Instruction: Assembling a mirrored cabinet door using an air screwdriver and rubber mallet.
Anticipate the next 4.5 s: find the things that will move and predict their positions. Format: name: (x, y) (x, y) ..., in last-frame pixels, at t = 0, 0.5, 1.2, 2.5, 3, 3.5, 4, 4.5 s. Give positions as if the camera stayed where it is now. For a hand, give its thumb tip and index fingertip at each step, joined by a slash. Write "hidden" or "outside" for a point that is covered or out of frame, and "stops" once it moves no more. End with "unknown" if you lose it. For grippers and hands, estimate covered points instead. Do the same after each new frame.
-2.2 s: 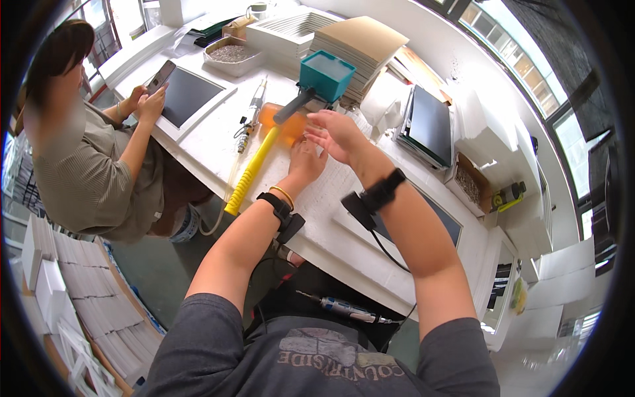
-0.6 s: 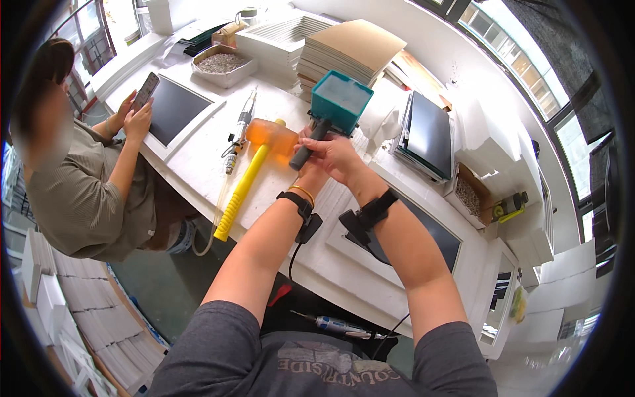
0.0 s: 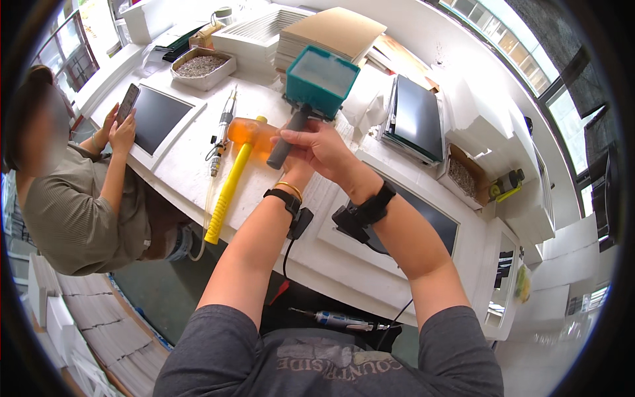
teal glue roller with black handle: (317, 89) (409, 144) (407, 179) (382, 193) (442, 239) (463, 249) (416, 189) (426, 189)
left hand: (315, 133)/(297, 126) (321, 146)/(287, 122) (348, 217)/(342, 183) (331, 193)/(336, 179) (332, 194)/(337, 176) (343, 199)/(339, 174) (346, 206)/(339, 177) (351, 205)/(343, 179)
right hand: (290, 132)/(287, 128) (418, 186)/(416, 182) (426, 203)/(427, 201) (405, 222)/(406, 221) (450, 263)/(448, 253) (469, 275)/(469, 275) (422, 227)/(424, 222) (416, 230)/(415, 227)

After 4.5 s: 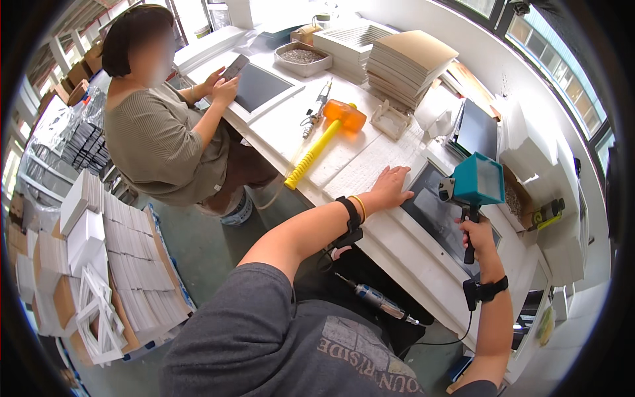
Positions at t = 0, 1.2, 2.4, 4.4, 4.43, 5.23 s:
teal glue roller with black handle: (475, 187) (461, 143) (403, 96) stops
left hand: (412, 193)/(409, 170) (428, 159)/(426, 176) (370, 106)/(366, 120) outside outside outside
right hand: (463, 223)/(462, 222) (437, 165)/(426, 165) (487, 311)/(482, 308) (484, 318)/(480, 316) (484, 317)/(479, 315) (507, 320)/(496, 322)

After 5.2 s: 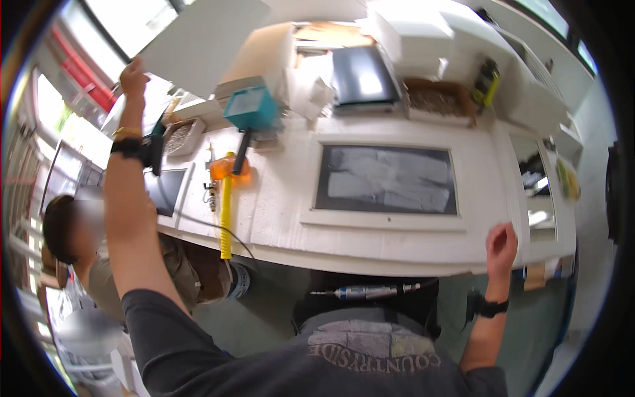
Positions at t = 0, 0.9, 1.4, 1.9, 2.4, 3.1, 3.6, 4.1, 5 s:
thin white backing panel: (203, 45) (366, 129) (385, 175) (395, 171) (391, 172) (392, 170) (391, 172) (389, 177) (389, 177)
left hand: (139, 54)/(141, 62) (259, 118)/(267, 132) (299, 132)/(306, 142) (305, 164)/(298, 167) (311, 171)/(306, 178) (332, 191)/(307, 164) (335, 191)/(311, 168) (330, 186)/(329, 164) (321, 184)/(328, 161)
right hand: (510, 222)/(499, 233) (526, 340)/(503, 325) (470, 172)/(466, 167) (467, 170)/(463, 167) (458, 166)/(454, 163) (458, 170)/(457, 168) (344, 216)/(342, 201) (330, 214)/(332, 209) (324, 212)/(334, 201)

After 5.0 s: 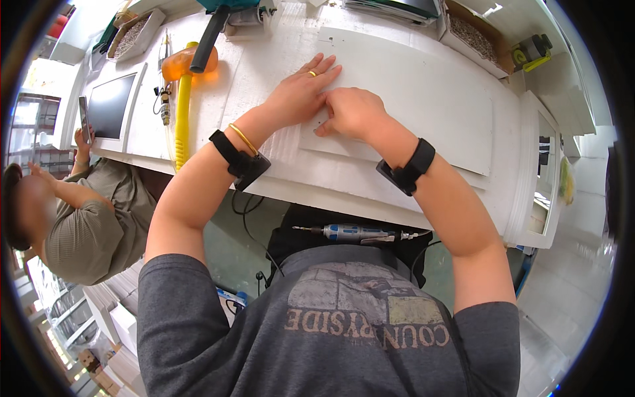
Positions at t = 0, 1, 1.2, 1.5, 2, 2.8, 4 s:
left hand: (322, 93)/(339, 67) (374, 83)/(358, 43) (374, 82)/(358, 42) (385, 83)/(371, 38) (443, 111)/(437, 66) (466, 121)/(463, 76) (458, 122)/(453, 72)
right hand: (323, 132)/(338, 120) (387, 180)/(399, 152) (386, 174)/(397, 149) (408, 183)/(421, 152) (424, 186)/(440, 159) (460, 191)/(472, 170) (499, 148)/(497, 144)

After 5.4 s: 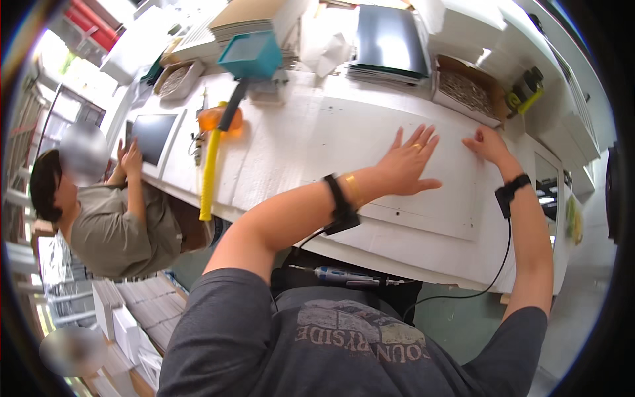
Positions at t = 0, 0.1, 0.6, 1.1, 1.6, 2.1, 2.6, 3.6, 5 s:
orange rubber mallet with yellow handle: (212, 152) (212, 152) (215, 170) (440, 161) (470, 165) (483, 165) (497, 163) (488, 243) (241, 166)
left hand: (433, 177)/(424, 132) (340, 171)/(328, 142) (221, 189)/(214, 195) (407, 189)/(408, 180) (436, 168)/(427, 126) unknown
right hand: (463, 140)/(475, 137) (469, 136)/(478, 134) (378, 223)/(377, 217) (425, 155)/(429, 144) (464, 140)/(460, 147) (476, 142)/(473, 147) (491, 142)/(488, 147) (488, 241)/(475, 234) (349, 274)/(350, 263)

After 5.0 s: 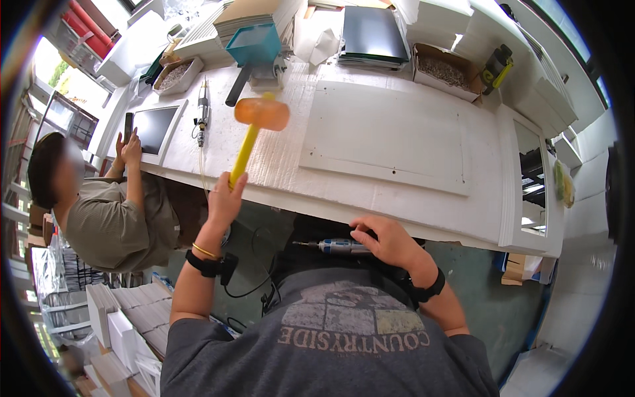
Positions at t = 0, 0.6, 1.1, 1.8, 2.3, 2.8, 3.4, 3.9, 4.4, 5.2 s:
blue and silver air screwdriver: (345, 246) (357, 247) (375, 247) (557, 241) (519, 215) (505, 188) (499, 176) (470, 121) (373, 69) (360, 71)
small bunch of screws: hidden hidden hidden hidden hidden (427, 73) (432, 63) (367, 130) (333, 131) (324, 129)
left hand: (246, 176)/(236, 185) (340, 256)/(342, 238) (365, 262)/(368, 240) (504, 177)/(499, 163) (428, 78)/(430, 71) (428, 75)/(429, 74) (431, 57)/(434, 59) (366, 122)/(372, 128) (333, 118)/(336, 128) (318, 118)/(329, 130)
right hand: (357, 233)/(357, 224) (387, 242)/(386, 238) (406, 270)/(404, 271) (583, 255)/(586, 233) (525, 219)/(530, 203) (503, 190)/(505, 175) (496, 175)/(499, 162) (461, 123)/(466, 104) (363, 73)/(368, 52) (352, 71)/(355, 53)

